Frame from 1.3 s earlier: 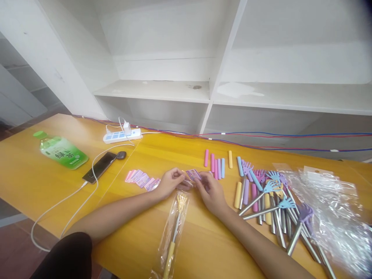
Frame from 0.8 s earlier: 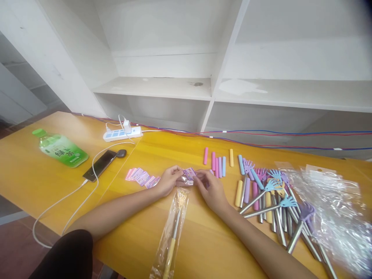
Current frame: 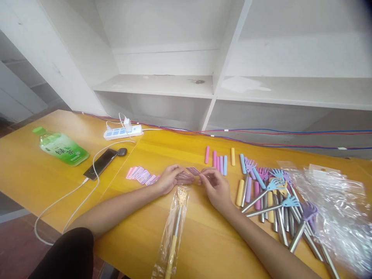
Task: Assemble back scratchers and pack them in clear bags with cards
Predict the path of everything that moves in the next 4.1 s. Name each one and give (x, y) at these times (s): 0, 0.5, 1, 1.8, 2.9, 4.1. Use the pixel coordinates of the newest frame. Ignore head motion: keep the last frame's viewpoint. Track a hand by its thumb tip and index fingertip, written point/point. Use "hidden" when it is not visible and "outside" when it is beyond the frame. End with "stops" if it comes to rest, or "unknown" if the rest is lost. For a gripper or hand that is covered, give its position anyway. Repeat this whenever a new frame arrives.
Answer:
small pink printed card: (194, 171) (193, 170) (188, 175) (184, 183) (187, 173) (185, 170)
yellow back scratcher in clear bag: (174, 229) (173, 230) (174, 229) (171, 230) (173, 222) (185, 222)
left hand: (187, 168)/(184, 172) (187, 168)/(185, 172) (186, 169)/(183, 171) (188, 170)/(185, 174) (191, 174)/(191, 175) (185, 168)/(187, 169)
right hand: (201, 176)/(201, 176) (198, 175)/(200, 172) (195, 178)/(193, 176) (192, 184)/(187, 179) (197, 184)/(190, 178) (197, 184)/(199, 187)

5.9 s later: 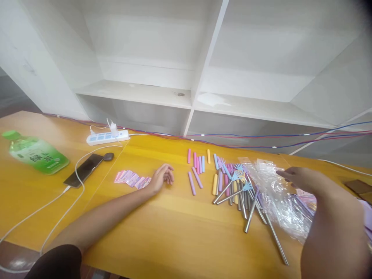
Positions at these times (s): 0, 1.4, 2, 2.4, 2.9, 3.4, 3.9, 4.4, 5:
blue telescopic back scratcher: (226, 188) hidden (229, 171) (221, 181) (193, 200) (207, 167) (214, 162) (208, 165) (203, 167)
blue handle grip: (227, 171) (227, 171) (223, 164) (202, 159) (178, 173) (176, 168) (181, 174) stops
left hand: (168, 165)/(172, 170) (170, 166)/(173, 172) (170, 167)/(174, 172) (175, 171)/(178, 177) (175, 173)/(179, 177) (175, 171)/(179, 168) (179, 177)/(181, 179) stops

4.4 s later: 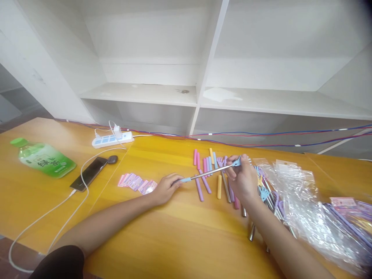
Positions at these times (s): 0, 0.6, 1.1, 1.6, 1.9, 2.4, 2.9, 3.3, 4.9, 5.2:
blue telescopic back scratcher: (214, 170) (210, 173) (204, 178) (201, 181) (199, 177) (193, 164) (195, 169) (196, 169) (222, 184) (212, 178)
blue handle grip: (183, 181) (181, 180) (181, 182) (182, 184) (182, 180) (177, 170) (178, 179) (163, 171) (128, 170) (138, 171)
left hand: (183, 182)/(186, 183) (182, 182)/(186, 182) (183, 183)/(186, 184) (183, 186)/(187, 185) (182, 182)/(186, 182) (176, 168)/(177, 173) (179, 172)/(177, 171) (167, 165)/(164, 169) (128, 167)/(132, 167) (138, 168)/(142, 167)
right hand: (245, 153)/(230, 159) (232, 161)/(218, 166) (223, 168)/(209, 173) (218, 172)/(205, 177) (216, 168)/(204, 170) (214, 164)/(207, 159) (213, 170)/(207, 170) (228, 172)/(226, 175) unknown

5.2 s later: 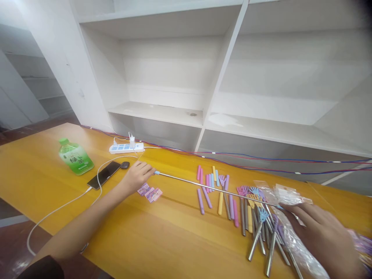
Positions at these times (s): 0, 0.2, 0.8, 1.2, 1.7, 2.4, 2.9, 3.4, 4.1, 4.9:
blue telescopic back scratcher: (214, 189) (211, 183) (199, 175) (199, 176) (197, 179) (199, 170) (212, 157) (222, 161) (222, 160) (211, 166)
blue handle grip: (155, 172) (161, 170) (188, 173) (188, 174) (186, 177) (177, 165) (148, 145) (150, 146) (149, 144) (175, 160)
left hand: (152, 172)/(154, 172) (160, 171)/(161, 171) (188, 174)/(186, 175) (189, 176)/(187, 175) (187, 178)/(184, 178) (179, 165)/(176, 166) (147, 144)/(147, 145) (149, 145)/(150, 146) (149, 144)/(150, 143) (173, 162)/(176, 162)
right hand: (281, 210)/(282, 210) (265, 196)/(264, 198) (211, 178)/(208, 180) (213, 178)/(211, 179) (209, 181)/(208, 182) (224, 175)/(223, 177) (279, 171)/(290, 181) (306, 174)/(316, 182) (304, 175)/(312, 181) (250, 172)/(254, 178)

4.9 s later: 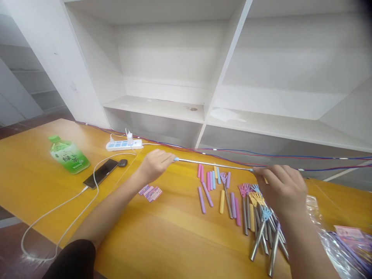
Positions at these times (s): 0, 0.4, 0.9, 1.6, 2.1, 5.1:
blue telescopic back scratcher: (213, 164) (210, 171) (202, 178) (201, 180) (200, 180) (224, 162)
blue handle grip: (175, 159) (183, 167) (191, 177) (189, 178) (189, 178) (166, 152)
left hand: (172, 161)/(175, 161) (183, 170)/(184, 170) (188, 178)/(188, 178) (187, 178)/(189, 178) (187, 176)/(187, 178) (162, 156)/(170, 153)
right hand: (254, 170)/(259, 177) (238, 176)/(239, 184) (219, 182)/(216, 185) (215, 183)/(214, 185) (215, 183)/(215, 186) (270, 172)/(279, 174)

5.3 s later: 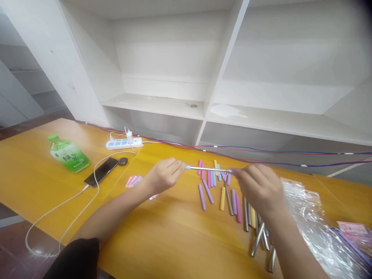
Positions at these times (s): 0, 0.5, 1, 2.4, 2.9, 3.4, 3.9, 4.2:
blue telescopic back scratcher: (209, 170) (201, 176) (204, 182) (197, 175) (197, 173) (229, 173) (200, 187) (202, 185)
blue handle grip: (187, 167) (190, 173) (192, 188) (189, 184) (189, 184) (208, 180) hidden hidden
clear plastic bag: hidden hidden hidden hidden (187, 167) (167, 160) (162, 161) (166, 164)
left hand: (182, 170)/(186, 168) (186, 174)/(188, 175) (193, 189)/(190, 189) (193, 186)/(197, 181) (196, 190)/(192, 196) (188, 177)/(188, 182) (181, 169)/(181, 172) (186, 173)/(187, 173)
right hand: (233, 174)/(231, 174) (214, 179)/(211, 181) (217, 177)/(213, 178) unknown

